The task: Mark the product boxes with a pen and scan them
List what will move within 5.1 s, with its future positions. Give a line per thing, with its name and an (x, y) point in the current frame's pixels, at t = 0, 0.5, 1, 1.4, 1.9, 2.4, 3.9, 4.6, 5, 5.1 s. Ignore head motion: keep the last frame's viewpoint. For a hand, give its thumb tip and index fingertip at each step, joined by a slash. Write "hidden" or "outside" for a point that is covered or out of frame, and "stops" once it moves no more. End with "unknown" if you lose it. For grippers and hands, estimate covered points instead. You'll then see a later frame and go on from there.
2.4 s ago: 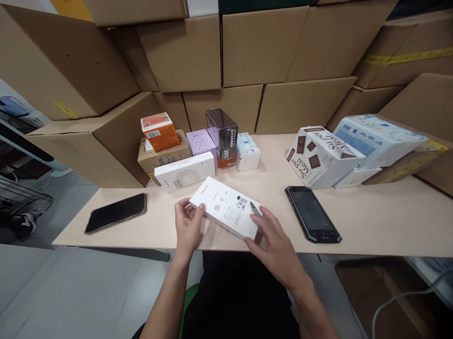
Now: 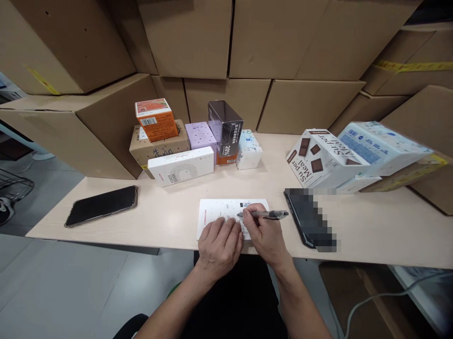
flat white product box: (230, 212) (234, 212) (226, 203) (224, 204) (224, 204) (224, 204) (224, 204) (226, 203) (225, 206) (221, 207)
black pen: (263, 215) (307, 236) (264, 228) (252, 244) stops
black handheld scanner: (309, 218) (309, 218) (309, 218) (306, 220) (298, 221) (243, 228) (245, 223) (313, 228) (318, 234) (318, 234)
left hand: (239, 234)/(243, 223) (239, 231)/(237, 219) (227, 221)/(233, 214) (231, 230)/(237, 224) (236, 235)/(241, 231) (227, 232)/(224, 210) (221, 228)/(221, 209) (212, 222)/(208, 201) (207, 219)/(205, 202) (203, 219)/(201, 202)
right hand: (246, 210)/(244, 216) (280, 213)/(279, 201) (271, 216)/(256, 198) (288, 222)/(318, 209) (286, 225)/(316, 210) (237, 233)/(262, 216) (240, 235)/(263, 218) (305, 237)/(328, 224) (260, 234)/(261, 210) (251, 227)/(246, 207)

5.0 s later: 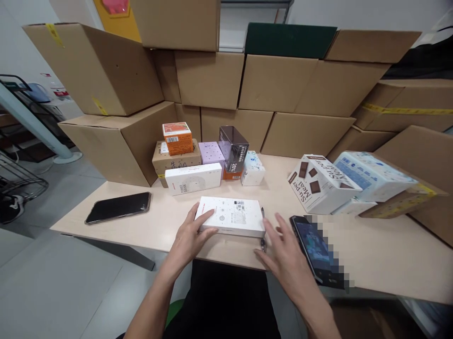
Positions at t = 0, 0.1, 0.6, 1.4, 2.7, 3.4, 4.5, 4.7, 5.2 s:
flat white product box: (231, 216) (228, 215) (319, 186) (298, 183) stops
small blue and white tissue pack: (253, 168) (253, 168) (253, 168) (250, 168) (230, 212) (230, 210) (235, 213) (235, 211) (225, 219)
left hand: (214, 227)/(212, 211) (210, 226)/(209, 211) (204, 220)/(203, 207) (212, 225)/(215, 219) (202, 211)/(206, 202) (202, 213)/(207, 205) (211, 219)/(211, 205) (216, 224)/(210, 209) (224, 243)/(202, 199)
right hand: (262, 245)/(264, 221) (254, 238)/(251, 217) (326, 220)/(349, 207) (251, 176)/(263, 165) (255, 216)/(254, 204) (256, 218)/(252, 205) (260, 235)/(264, 211) (258, 229)/(266, 205) (251, 231)/(248, 208)

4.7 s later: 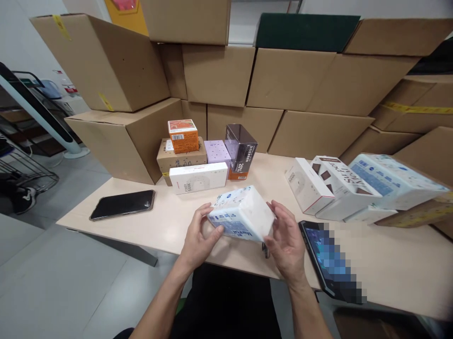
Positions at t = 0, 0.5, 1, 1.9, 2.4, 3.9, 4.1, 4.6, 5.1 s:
black pen: (265, 249) (265, 249) (267, 234) (310, 289) (284, 276) (266, 231) (269, 232) stops
black handheld scanner: (330, 259) (330, 259) (330, 259) (330, 259) (330, 259) (330, 259) (330, 259) (319, 254) (264, 252)
small blue and white tissue pack: (241, 215) (229, 223) (231, 224) (232, 232) (230, 232) (228, 211) (228, 210) (223, 222) (223, 222)
left hand: (220, 227)/(214, 211) (228, 247)/(206, 199) (226, 244)/(216, 207) (227, 238)/(213, 208) (226, 235)/(215, 209) (230, 227)/(213, 194) (228, 229)/(204, 193) (204, 241)/(207, 235) (234, 228)/(266, 221)
right hand: (266, 235)/(275, 210) (257, 236)/(255, 212) (274, 230)/(261, 221) (260, 252)/(260, 242) (245, 240)/(242, 238) (276, 230)/(262, 213) (290, 245)/(302, 225) (312, 262)/(338, 251) (255, 269)/(295, 237)

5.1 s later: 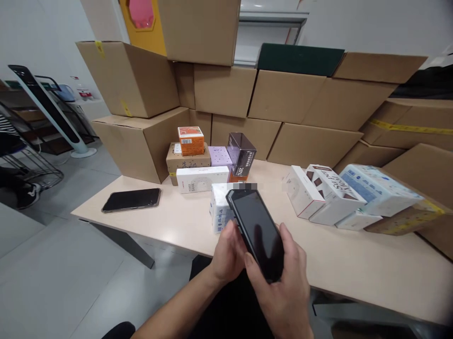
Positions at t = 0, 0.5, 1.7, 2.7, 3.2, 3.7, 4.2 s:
black handheld scanner: (258, 233) (234, 227) (244, 225) (287, 243) (307, 252) stops
small blue and white tissue pack: (222, 209) (222, 209) (222, 209) (231, 206) (269, 238) (287, 188) (283, 186)
left hand: (234, 216)/(261, 214) (223, 205)/(252, 198) (217, 223)/(242, 228) (230, 224)/(216, 191) (241, 236)/(267, 217) (230, 224)/(230, 202) (230, 227)/(230, 207)
right hand: (250, 252)/(283, 224) (235, 244)/(265, 215) (241, 241)/(272, 214) unknown

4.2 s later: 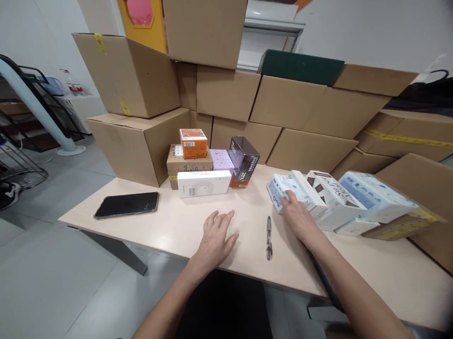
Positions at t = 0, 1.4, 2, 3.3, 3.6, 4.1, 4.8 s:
black pen: (269, 237) (269, 237) (269, 237) (273, 239) (289, 223) (316, 203) (287, 198)
dark brown product box: (244, 158) (237, 216) (233, 216) (236, 211) (241, 217) stops
left hand: (234, 235)/(234, 213) (210, 214)/(212, 207) (198, 213)/(202, 202) (223, 223)/(209, 200) (223, 225)/(214, 200) (225, 227)/(216, 206) (223, 226)/(220, 209)
right hand: (287, 207)/(278, 204) (260, 211)/(258, 203) (262, 214)/(260, 202) (268, 232)/(266, 221) (291, 217)/(287, 210) (293, 193)/(281, 194) (262, 194)/(259, 202)

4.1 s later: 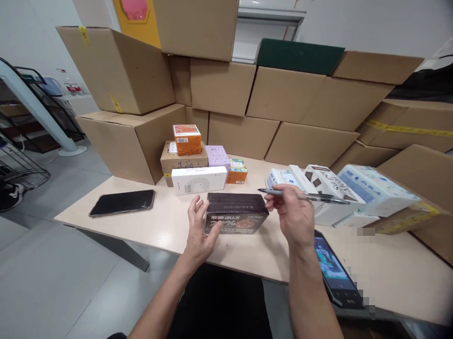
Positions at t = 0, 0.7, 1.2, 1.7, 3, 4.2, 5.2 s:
black pen: (303, 196) (277, 192) (274, 192) (297, 197) (271, 226) stops
black handheld scanner: (335, 269) (335, 269) (335, 269) (335, 269) (323, 263) (267, 259) (258, 245)
dark brown product box: (236, 213) (233, 213) (232, 213) (235, 212) (236, 214) (220, 217) (220, 217)
left hand: (218, 223)/(208, 202) (217, 222)/(213, 205) (217, 222)/(213, 206) (217, 222)/(212, 205) (219, 224)/(212, 204) (245, 220)/(269, 215) (240, 215)/(262, 212)
right hand: (285, 187)/(274, 188) (254, 189)/(252, 198) (252, 190)/(252, 201) (274, 185)/(269, 192) (316, 271)/(336, 261) (256, 260)/(293, 233) (252, 254)/(284, 227)

